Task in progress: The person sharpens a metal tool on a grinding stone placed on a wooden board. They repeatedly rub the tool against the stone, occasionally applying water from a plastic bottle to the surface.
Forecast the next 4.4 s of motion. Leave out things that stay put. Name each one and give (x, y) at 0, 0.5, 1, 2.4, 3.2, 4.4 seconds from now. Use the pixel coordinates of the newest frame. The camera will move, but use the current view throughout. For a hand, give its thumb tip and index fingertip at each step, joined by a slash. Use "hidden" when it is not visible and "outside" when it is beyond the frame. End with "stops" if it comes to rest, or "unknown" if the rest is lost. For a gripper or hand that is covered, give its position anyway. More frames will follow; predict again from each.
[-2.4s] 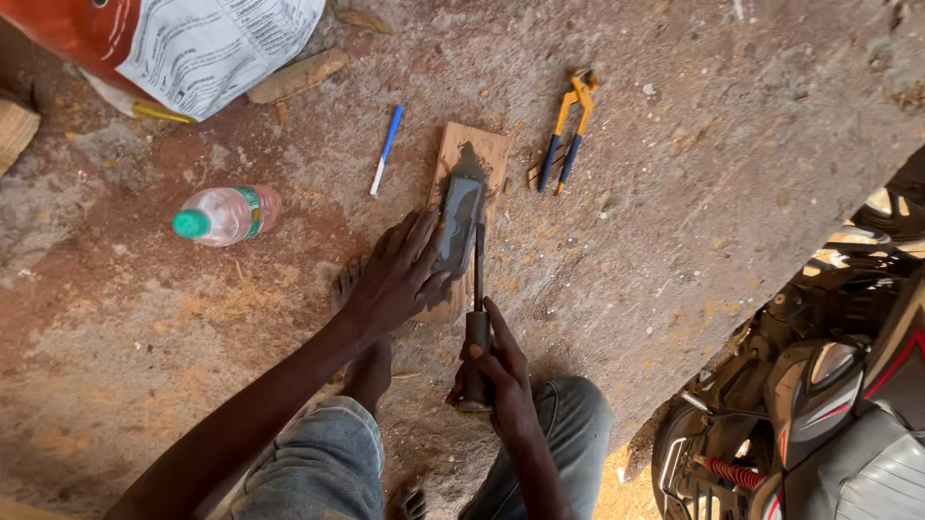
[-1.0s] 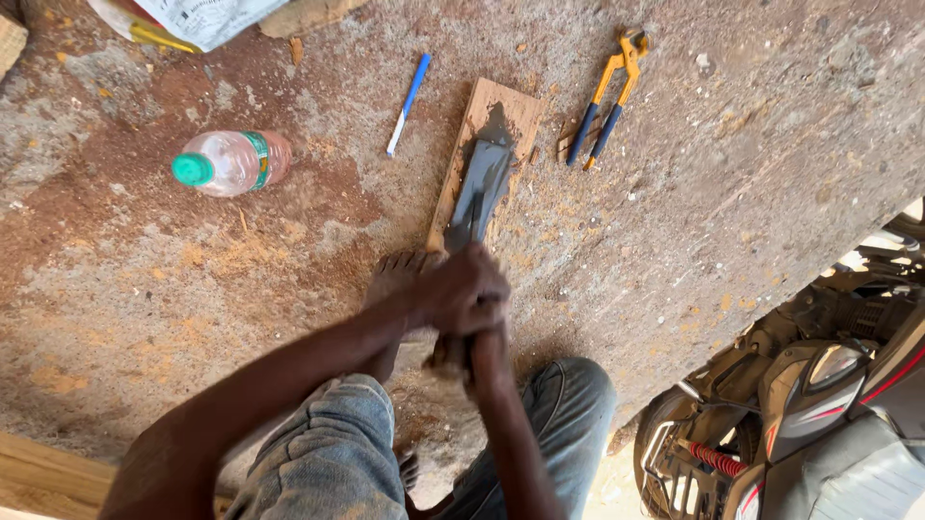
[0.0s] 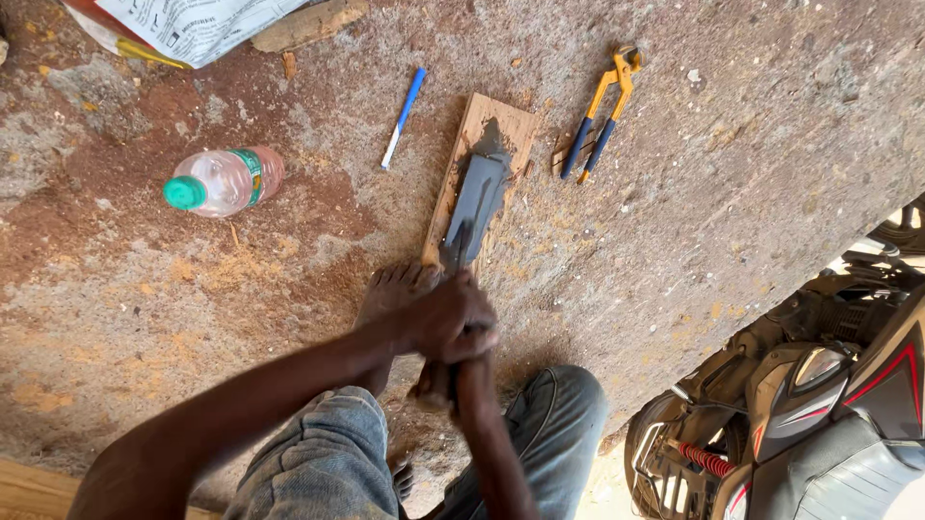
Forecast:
metal chisel with dark handle: (452, 318) (559, 296) (566, 295) (453, 331) (460, 309) (467, 274)
left hand: (510, 335)/(500, 332) (622, 344)/(579, 338) (609, 331)/(585, 326) (497, 315)/(478, 310) (510, 291)/(483, 296) (517, 290)/(489, 301)
right hand: (476, 319)/(434, 337) (545, 324)/(513, 347) (574, 323)/(543, 343) (473, 318)/(444, 332) (479, 314)/(449, 327) (475, 292)/(453, 315)

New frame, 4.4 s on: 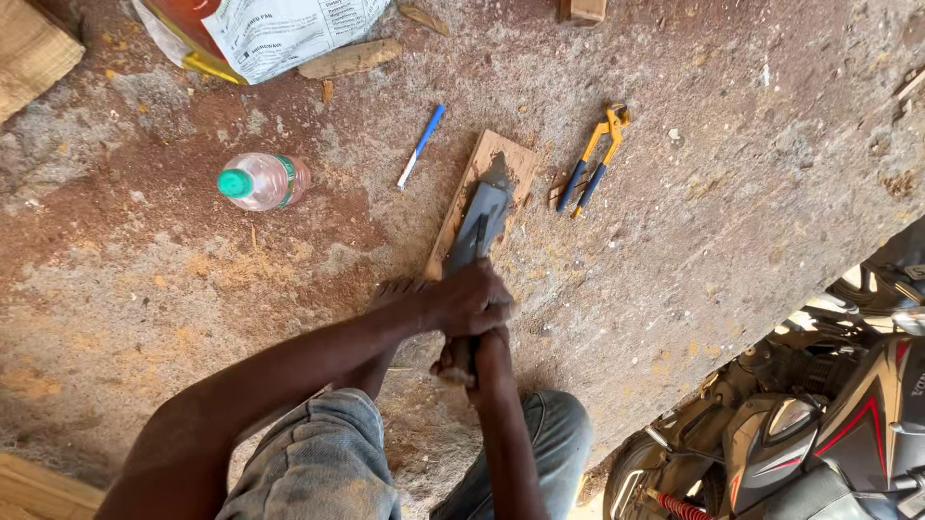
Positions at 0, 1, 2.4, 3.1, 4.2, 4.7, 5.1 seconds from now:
metal chisel with dark handle: (470, 300) (453, 356) (473, 282) (463, 332) (475, 295) (470, 306) (471, 292)
left hand: (519, 317)/(489, 328) (504, 360)/(479, 358) (516, 307)/(489, 313) (515, 339)/(500, 346) (524, 327)/(506, 322) (517, 325)/(497, 327) (515, 322)/(485, 325)
right hand: (475, 319)/(452, 341) (480, 350)/(443, 364) (483, 306)/(456, 322) (466, 343)/(439, 366) (490, 310)/(461, 320) (487, 325)/(448, 343) (489, 305)/(451, 324)

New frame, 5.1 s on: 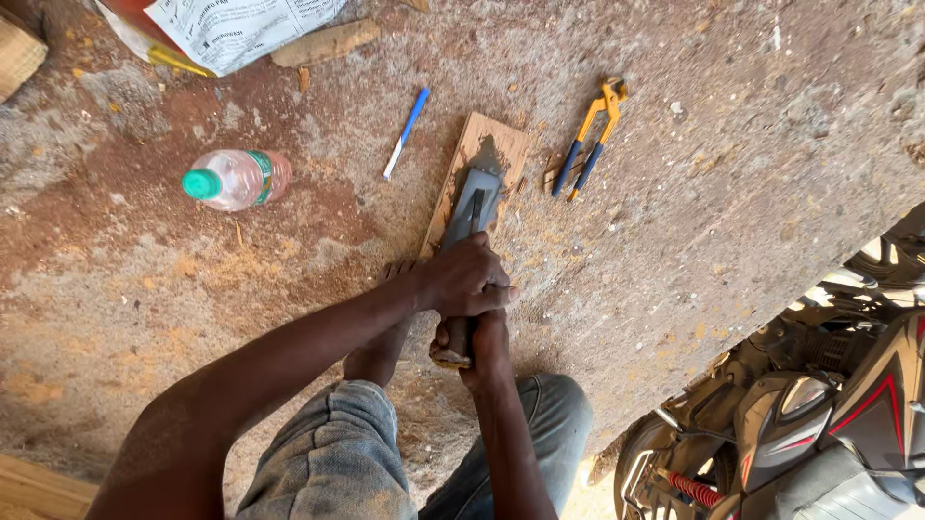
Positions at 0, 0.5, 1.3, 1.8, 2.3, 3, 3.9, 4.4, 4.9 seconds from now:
metal chisel with dark handle: (465, 280) (465, 285) (458, 302) (462, 279) (454, 319) (467, 288) (449, 344) (447, 332) (467, 281)
left hand: (509, 310)/(481, 313) (509, 318)/(489, 315) (498, 342)/(474, 336) (497, 327)/(478, 319) (502, 348)/(471, 341) (515, 330)/(483, 324) (505, 356)/(474, 351) (503, 353)/(474, 350) (514, 322)/(484, 321)
right hand: (484, 293)/(446, 314) (481, 294)/(450, 309) (480, 319)/(448, 327) (468, 306)/(440, 320) (486, 325)/(446, 337) (477, 310)/(448, 323) (486, 333)/(450, 342) (483, 332)/(449, 347) (485, 318)/(446, 338)

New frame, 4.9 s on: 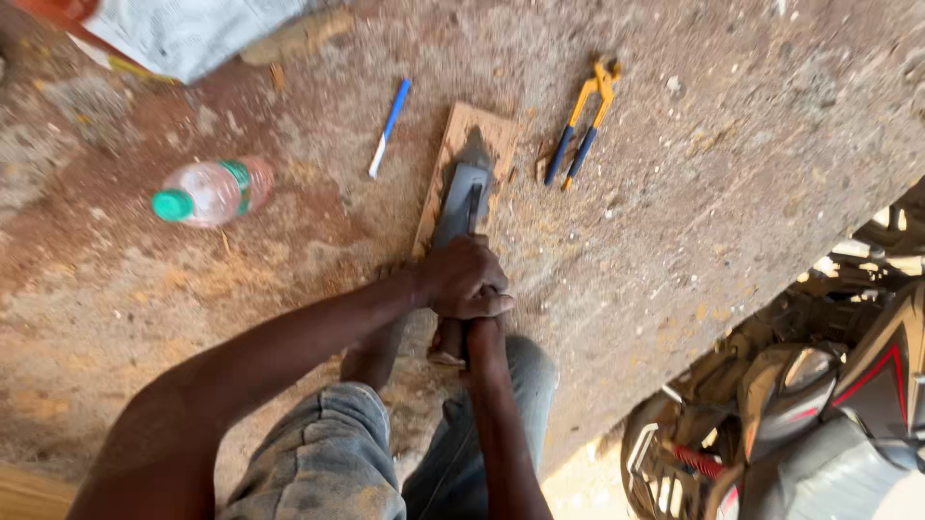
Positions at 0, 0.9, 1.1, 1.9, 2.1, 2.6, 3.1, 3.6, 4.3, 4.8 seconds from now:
metal chisel with dark handle: (461, 276) (460, 283) (443, 332) (447, 330) (463, 279) (442, 341) (447, 326) (462, 276) (452, 305) (464, 270)
left hand: (510, 320)/(480, 318) (513, 322)/(484, 321) (503, 348)/(475, 348) (507, 339)/(481, 341) (519, 314)/(490, 317) (508, 328)/(481, 331) (508, 342)/(484, 343) (519, 311)/(492, 312) (511, 330)/(483, 330) (523, 312)/(491, 310)
right hand: (482, 312)/(444, 333) (484, 309)/(447, 325) (481, 323)/(454, 322) (483, 330)/(458, 338) (480, 304)/(450, 320) (482, 319)/(448, 328) (486, 322)/(454, 333) (478, 308)/(450, 321) (476, 321)/(450, 328) (482, 292)/(447, 314)

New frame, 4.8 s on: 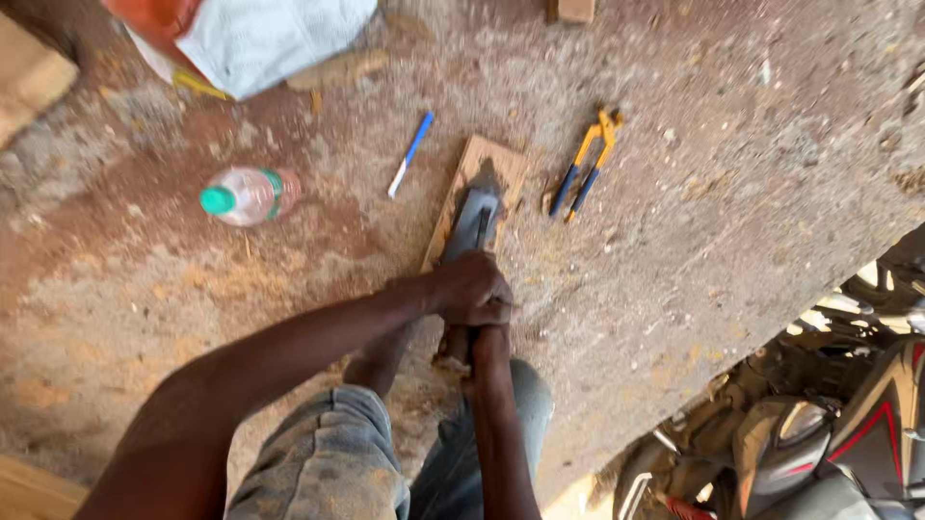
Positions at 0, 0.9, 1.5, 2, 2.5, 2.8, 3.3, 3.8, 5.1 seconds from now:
metal chisel with dark handle: (468, 292) (458, 326) (465, 311) (464, 308) (495, 303) (506, 318) (481, 332) (479, 326) (582, 185)
left hand: (524, 332)/(493, 330) (519, 347)/(487, 343) (521, 347)/(490, 346) (522, 344)/(490, 340) (531, 335)/(520, 320) (505, 274)/(512, 230) (486, 274)/(487, 259) (473, 248)/(476, 246) (443, 254)/(455, 239)
right hand: (484, 316)/(448, 335) (479, 331)/(443, 351) (487, 340)/(453, 351) (479, 335)/(449, 346) (521, 320)/(499, 310) (494, 347)/(506, 307) (479, 369)/(474, 327) (483, 370)/(469, 329) (615, 211)/(612, 196)

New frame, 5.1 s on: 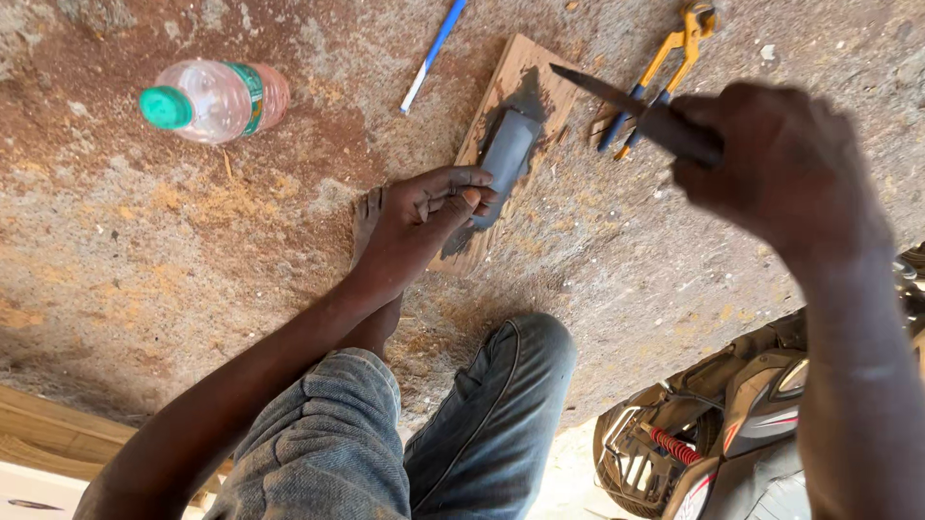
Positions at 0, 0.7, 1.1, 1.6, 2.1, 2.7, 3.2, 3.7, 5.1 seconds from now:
metal chisel with dark handle: (653, 120) (638, 65) (625, 66) (618, 63) (582, 65) (647, 110) (527, 262) (508, 276) (556, 257)
left hand: (468, 197)/(482, 178) (430, 202)/(447, 184) (441, 195)/(458, 180) (456, 194)/(472, 180) (467, 199)/(480, 184) (467, 193)/(479, 176) (503, 207)/(512, 161) (509, 207)/(511, 191) (467, 173)/(466, 170)
right hand: (690, 159)/(690, 138) (696, 83)/(725, 70) (684, 92)/(694, 78) (686, 91)/(673, 71) (641, 89)/(613, 70) (668, 142)/(692, 143) (524, 327)/(530, 297) (496, 334)/(515, 305) (562, 252)/(539, 256)

